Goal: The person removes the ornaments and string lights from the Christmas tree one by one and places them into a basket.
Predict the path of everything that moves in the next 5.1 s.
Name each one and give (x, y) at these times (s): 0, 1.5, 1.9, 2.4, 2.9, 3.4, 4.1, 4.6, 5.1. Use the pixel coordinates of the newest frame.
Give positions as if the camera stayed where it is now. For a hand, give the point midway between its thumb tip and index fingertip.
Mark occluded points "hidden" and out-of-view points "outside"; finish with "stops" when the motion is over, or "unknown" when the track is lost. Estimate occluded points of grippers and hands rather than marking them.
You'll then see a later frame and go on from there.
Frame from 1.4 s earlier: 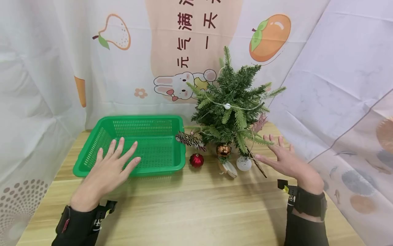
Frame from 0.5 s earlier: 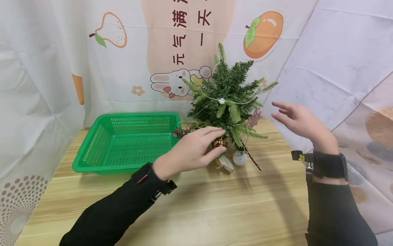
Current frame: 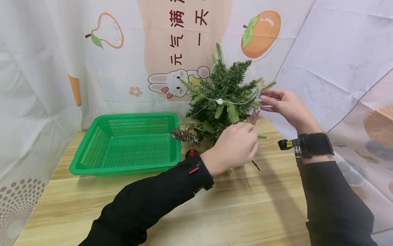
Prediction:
wooden star ornament: (253, 117) (263, 123) (265, 119) (271, 115) (275, 111) (274, 117) (252, 135) (222, 147) (192, 145)
left hand: (260, 139) (258, 123) (261, 121) (268, 117) (274, 114) (272, 114) (248, 129) (214, 143) (180, 144)
right hand: (266, 96) (268, 95) (273, 91) (280, 85) (287, 84) (293, 100) (276, 131) (245, 145) (211, 143)

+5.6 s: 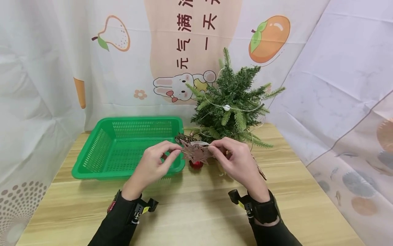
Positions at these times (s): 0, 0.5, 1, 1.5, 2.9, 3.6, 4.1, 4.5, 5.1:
wooden star ornament: (195, 152) (185, 155) (164, 143) (159, 135) (168, 147) stops
left hand: (184, 153) (174, 147) (154, 128) (150, 127) (157, 144) (157, 146) (162, 143) (166, 137) (183, 126)
right hand: (213, 150) (209, 147) (188, 166) (168, 174) (169, 175) (169, 175) (169, 174) (169, 174) (175, 164)

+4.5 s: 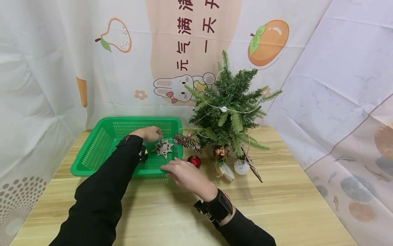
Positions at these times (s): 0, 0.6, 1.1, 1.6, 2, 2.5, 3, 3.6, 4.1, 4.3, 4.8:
wooden Merry Christmas sign ornament: (188, 142) (188, 142) (186, 141) (187, 142) (186, 143) (184, 144) (184, 144) (183, 141) (182, 139) (180, 138) (179, 137)
left hand: (165, 137) (181, 127) (183, 135) (183, 135) (184, 137) (184, 141) (183, 143) (183, 140) (180, 137) (178, 136) (176, 135)
right hand: (166, 173) (172, 163) (195, 141) (199, 137) (199, 136) (197, 134) (197, 133) (197, 132) (195, 134) stops

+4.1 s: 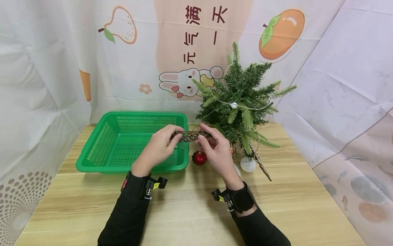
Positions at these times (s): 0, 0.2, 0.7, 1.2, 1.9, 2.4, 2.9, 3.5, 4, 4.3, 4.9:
wooden Merry Christmas sign ornament: (189, 136) (188, 135) (186, 134) (185, 133) (182, 133) (179, 135) (180, 136) (175, 137) (157, 136) (143, 133) (132, 135)
left hand: (187, 134) (185, 133) (183, 131) (180, 130) (174, 128) (176, 129) (180, 135) (176, 134) (158, 135) (146, 132) (132, 135)
right hand: (203, 131) (201, 132) (200, 133) (199, 133) (199, 132) (199, 135) (198, 135) (194, 137) (175, 160) (173, 169) (172, 173)

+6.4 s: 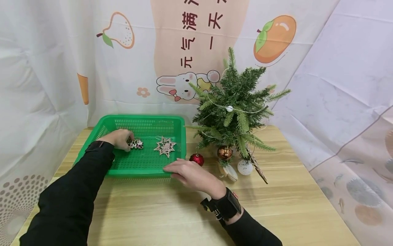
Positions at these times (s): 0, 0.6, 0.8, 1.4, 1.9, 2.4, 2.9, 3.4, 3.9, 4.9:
left hand: (133, 145) (138, 141) (144, 134) (176, 134) (193, 147) (200, 149) (202, 148) (202, 150) (201, 151) (197, 146)

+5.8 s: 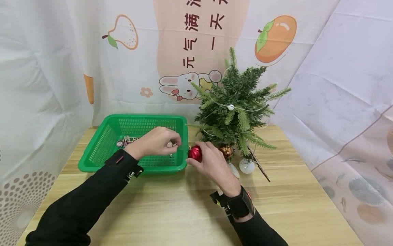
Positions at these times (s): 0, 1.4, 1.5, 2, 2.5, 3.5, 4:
red ball ornament: (195, 154) (175, 157) (175, 157) (160, 149) (157, 138) (150, 131) (152, 137)
left hand: (181, 148) (168, 143) (168, 142) (165, 135) (157, 120) (153, 118) (153, 124)
right hand: (194, 153) (176, 156) (176, 156) (175, 159) (172, 171) stops

